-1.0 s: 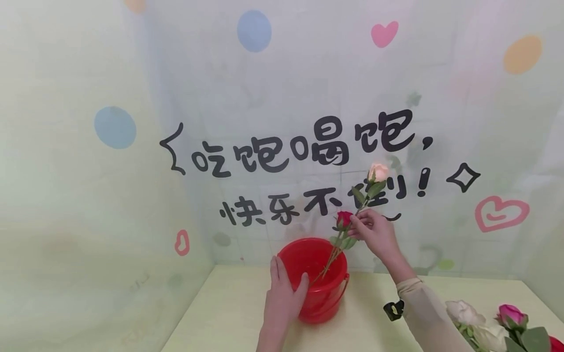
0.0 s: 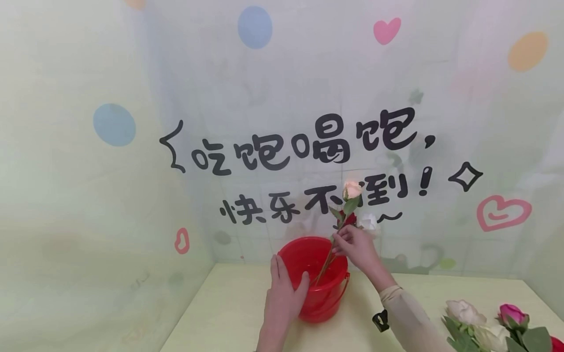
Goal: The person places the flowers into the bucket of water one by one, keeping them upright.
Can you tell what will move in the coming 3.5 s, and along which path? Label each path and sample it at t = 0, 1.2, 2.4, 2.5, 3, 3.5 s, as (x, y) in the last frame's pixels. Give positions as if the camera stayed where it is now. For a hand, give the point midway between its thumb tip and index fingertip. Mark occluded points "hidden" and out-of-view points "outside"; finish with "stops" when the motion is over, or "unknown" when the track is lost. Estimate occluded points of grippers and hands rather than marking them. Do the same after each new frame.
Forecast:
small peach rose: (344, 216) (336, 227) (327, 236) stops
right hand: (327, 238) (319, 250) (319, 249) (319, 249) (337, 250) (373, 276)

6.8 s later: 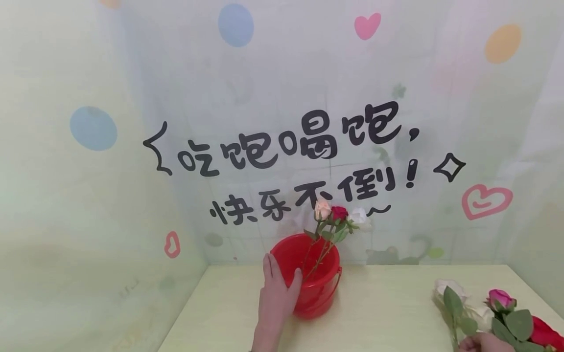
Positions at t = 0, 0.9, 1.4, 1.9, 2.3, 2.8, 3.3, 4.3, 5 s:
large pale pink rose: hidden (451, 310) (434, 282) (400, 248) (370, 228) (352, 212) (342, 192) (317, 216) (312, 227)

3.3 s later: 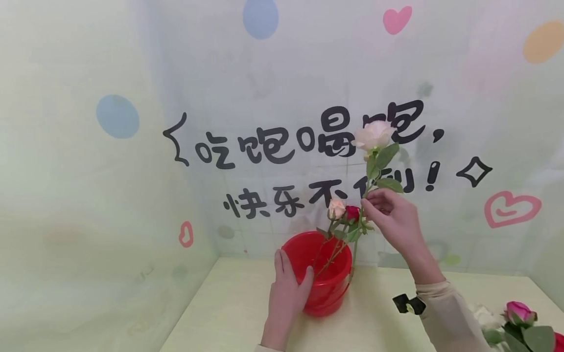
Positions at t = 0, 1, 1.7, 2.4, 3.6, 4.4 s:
large pale pink rose: (366, 193) (336, 216) (330, 226) (329, 232) stops
right hand: (355, 202) (328, 226) (322, 239) (320, 246) stops

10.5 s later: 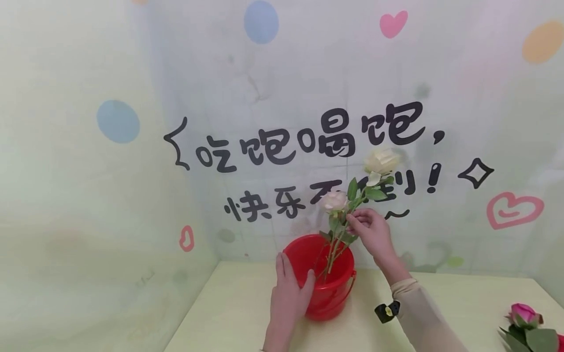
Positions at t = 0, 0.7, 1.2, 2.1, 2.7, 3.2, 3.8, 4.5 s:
cream rose: (357, 203) (342, 220) (338, 228) (342, 233) (344, 238) stops
right hand: (342, 216) (330, 234) (326, 244) (325, 249) (329, 249) (333, 249) (339, 248) (372, 269)

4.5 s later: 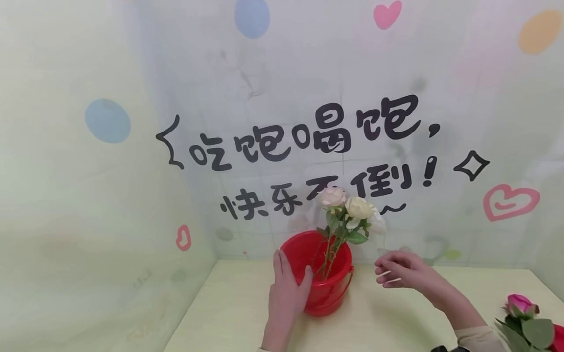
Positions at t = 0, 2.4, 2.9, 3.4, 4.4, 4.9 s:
magenta rose: (530, 330) (530, 330) hidden hidden (409, 228) (392, 195)

